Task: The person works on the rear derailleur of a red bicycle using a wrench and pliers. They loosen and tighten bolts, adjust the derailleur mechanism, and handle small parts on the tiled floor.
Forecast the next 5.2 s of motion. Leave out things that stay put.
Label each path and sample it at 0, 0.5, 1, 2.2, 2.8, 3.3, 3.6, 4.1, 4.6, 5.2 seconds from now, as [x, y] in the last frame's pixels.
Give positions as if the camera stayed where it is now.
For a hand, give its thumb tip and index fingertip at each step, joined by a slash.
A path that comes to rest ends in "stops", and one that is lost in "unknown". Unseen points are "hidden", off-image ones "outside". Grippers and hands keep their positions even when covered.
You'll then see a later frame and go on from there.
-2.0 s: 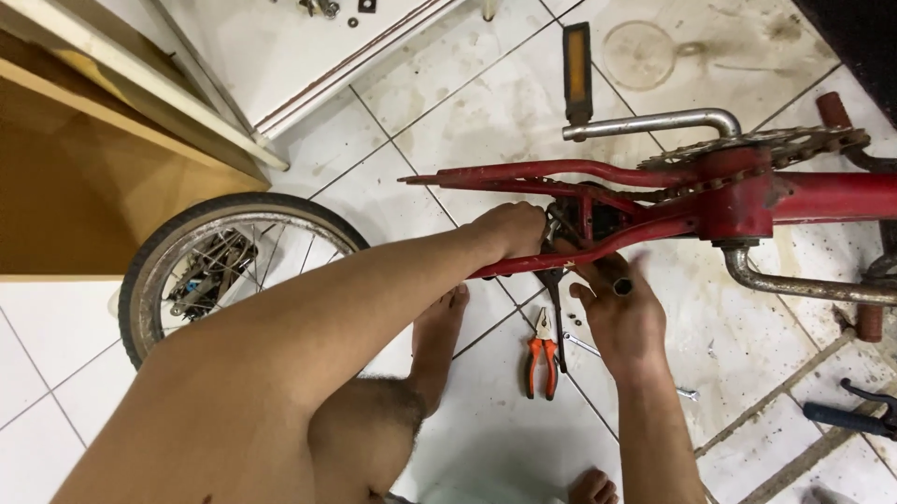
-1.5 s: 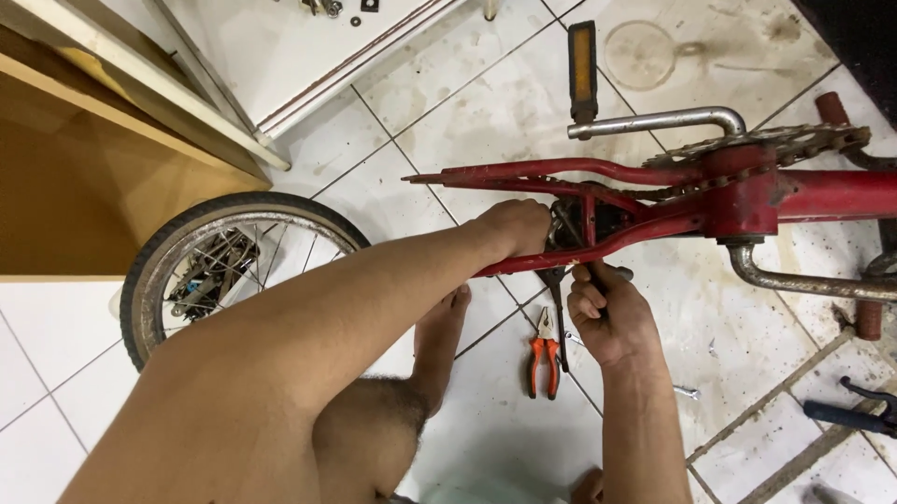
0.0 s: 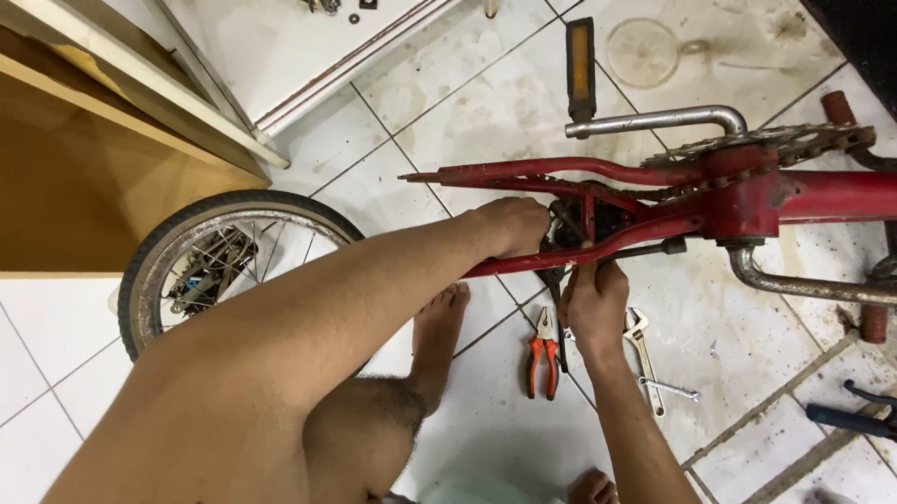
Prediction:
left hand: [530, 242]/[524, 252] [541, 259]/[533, 263] [527, 241]/[527, 242] [551, 241]/[538, 244] [539, 240]/[530, 242] [541, 242]/[532, 247] [541, 241]/[534, 246] [540, 242]/[533, 243] [556, 228]/[542, 230] [546, 235]/[539, 224]
right hand: [596, 249]/[572, 280] [596, 248]/[573, 272] [600, 243]/[570, 272] [581, 225]/[578, 274] [587, 223]/[582, 264] [584, 225]/[595, 271] [588, 231]/[599, 272] [585, 226]/[597, 254] [588, 216]/[594, 255] [592, 217]/[591, 262]

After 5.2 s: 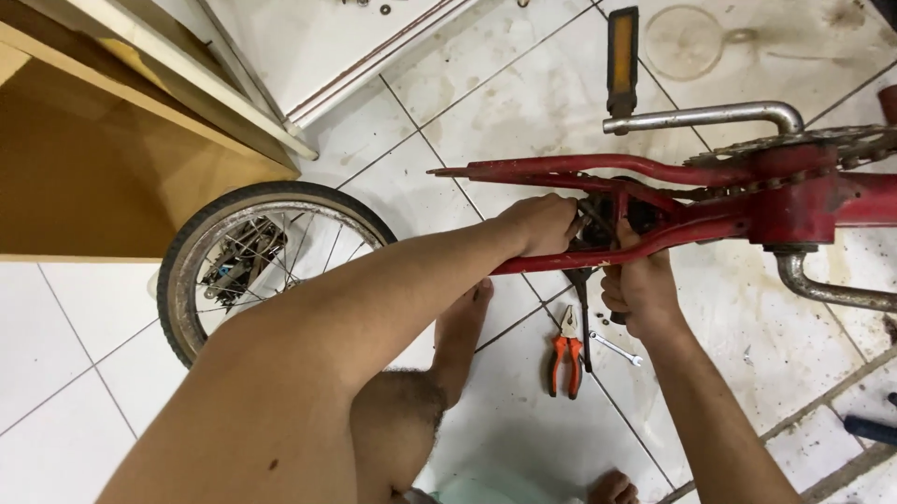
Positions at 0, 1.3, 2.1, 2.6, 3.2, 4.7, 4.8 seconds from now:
black Y-shaped socket wrench: [625, 262] [641, 262] [675, 309] [661, 314] [633, 297] [657, 320] [660, 320]
dark metal brake caliper: [586, 220] [579, 224] [582, 218] [576, 220] [576, 238] [597, 291] [597, 289]
left hand: [574, 234]/[567, 221] [576, 242]/[569, 231] [587, 236]/[563, 223] [582, 221]/[574, 216] [578, 239]/[559, 229] [615, 296]/[601, 266] [623, 293]/[609, 268]
right hand: [624, 217]/[622, 263] [626, 224]/[611, 261] [669, 275]/[663, 319] [650, 284]/[633, 314] [602, 270]/[614, 295] [626, 296]/[641, 320] [630, 298]/[645, 319]

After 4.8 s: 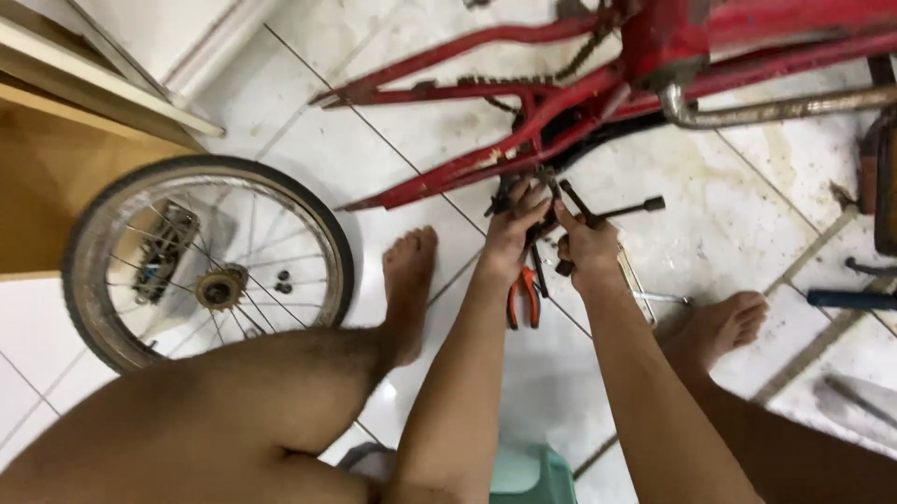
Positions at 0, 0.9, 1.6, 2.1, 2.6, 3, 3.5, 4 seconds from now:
black Y-shaped socket wrench: [590, 221] [622, 236] [595, 262] [599, 254] [606, 258] [599, 259] [607, 259] [608, 252]
dark metal brake caliper: [523, 203] [529, 196] [534, 196] [536, 195] [539, 194] [535, 193] [545, 192] [544, 192]
left hand: [546, 199]/[533, 179] [516, 180]/[549, 178] [547, 194]/[566, 192] [548, 204]/[577, 201] [556, 197]/[590, 213] [559, 197]/[580, 222] [585, 197]/[587, 228] [577, 195]/[580, 226]
right hand: [557, 205]/[575, 223] [622, 205]/[603, 247] [582, 241]/[578, 279] [572, 232]/[587, 271] [577, 228]/[605, 265] [573, 233]/[592, 269] [586, 239]/[595, 274] [589, 236]/[592, 266]

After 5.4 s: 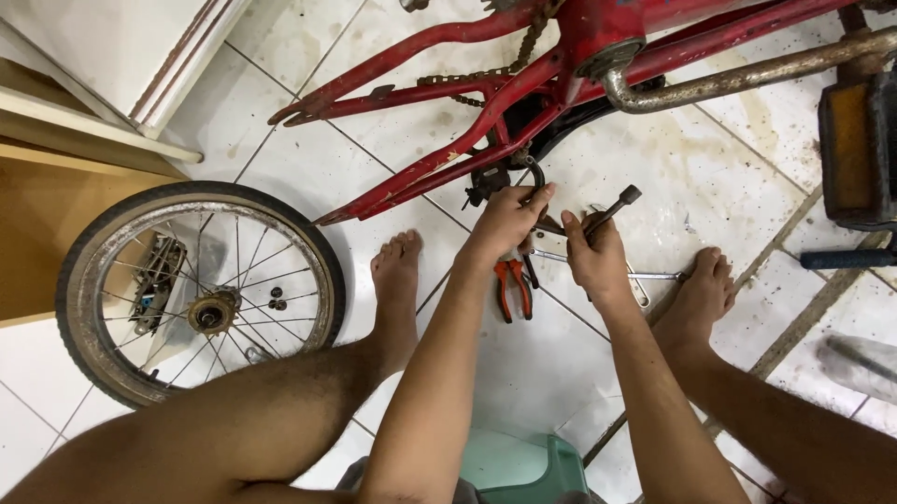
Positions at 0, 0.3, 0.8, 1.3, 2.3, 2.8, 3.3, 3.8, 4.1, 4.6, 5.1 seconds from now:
black Y-shaped socket wrench: [584, 234] [593, 232] [595, 229] [599, 229] [606, 232] [595, 248] [599, 240] [606, 233] [608, 235] [605, 245] [614, 228]
left hand: [552, 186]/[544, 223] [558, 182]/[560, 215] [558, 179]/[555, 194] [566, 160]/[552, 203] [561, 167]/[559, 207] [568, 168]/[555, 216] [572, 168]/[557, 208] [576, 165]/[563, 207] [574, 154]/[571, 189] [568, 161]/[574, 190] [571, 161]/[576, 191]
right hand: [568, 211]/[578, 231] [581, 212]/[592, 229] [586, 208]/[593, 222] [587, 209]/[597, 223] [619, 239]/[621, 205] [567, 249]/[608, 229] [579, 226]/[610, 236] [584, 228]/[620, 242] [589, 230]/[604, 237] [590, 232]/[601, 253] [589, 211]/[614, 239]

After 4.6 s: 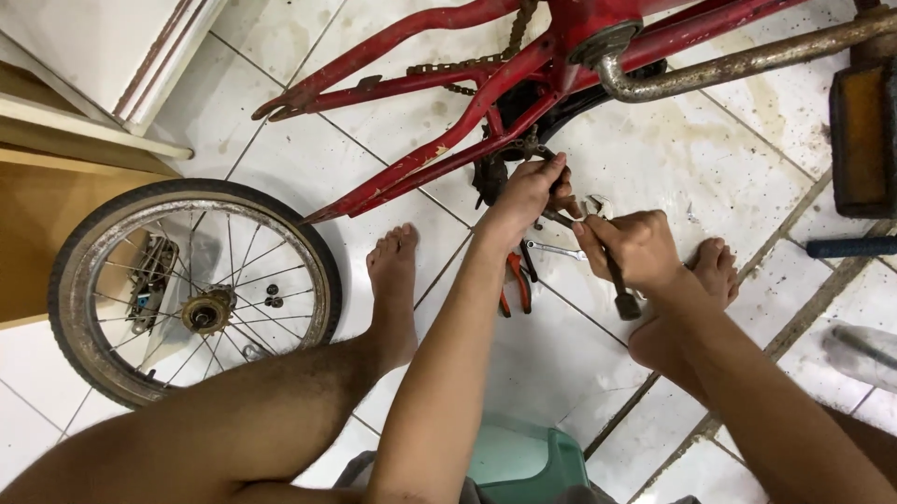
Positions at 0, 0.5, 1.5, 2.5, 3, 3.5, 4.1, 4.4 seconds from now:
black Y-shaped socket wrench: [603, 238] [611, 220] [628, 218] [607, 230] [611, 228] [609, 225] [604, 221] [611, 231]
right hand: [587, 225]/[599, 246] [585, 202]/[611, 231] [589, 191]/[604, 200] [594, 204]/[586, 230] [590, 208]/[595, 235] [585, 201]/[589, 232] [581, 211]/[583, 230] [588, 213]/[582, 238]

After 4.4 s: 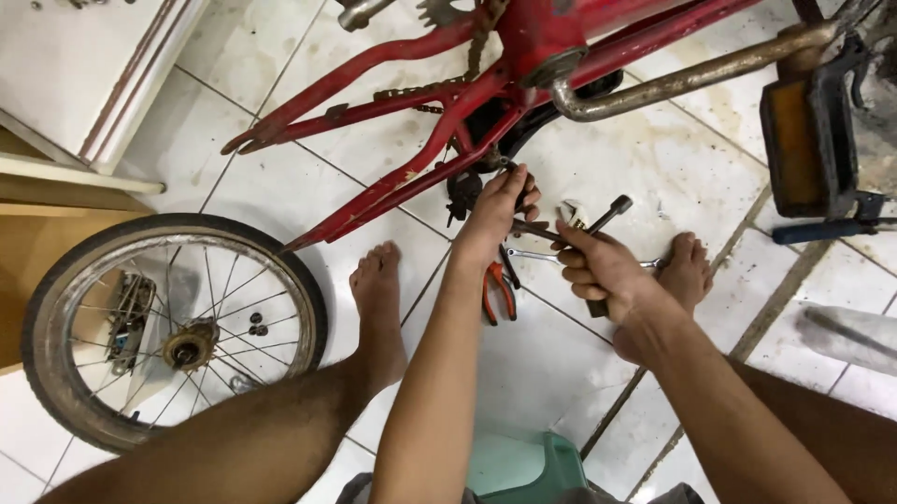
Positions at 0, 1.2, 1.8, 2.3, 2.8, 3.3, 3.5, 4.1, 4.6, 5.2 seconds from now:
black Y-shaped socket wrench: [580, 239] [584, 227] [583, 223] [597, 214] [591, 221] [575, 295] [557, 299] [549, 303] stops
left hand: [523, 163]/[530, 189] [522, 162]/[533, 186] [521, 154]/[534, 179] [531, 150]/[542, 174] [529, 151]/[538, 178] [525, 155]/[536, 185] [528, 157]/[541, 187] [527, 162]/[544, 184] [526, 164]/[540, 188] [526, 166]/[540, 192]
right hand: [558, 223]/[554, 248] [567, 209]/[566, 237] [568, 212]/[565, 237] [583, 223]/[577, 215] [614, 211]/[600, 223] [564, 317]/[574, 302] [544, 307]/[551, 296] [524, 207]/[514, 230] [533, 211]/[513, 242] [524, 214]/[510, 243]

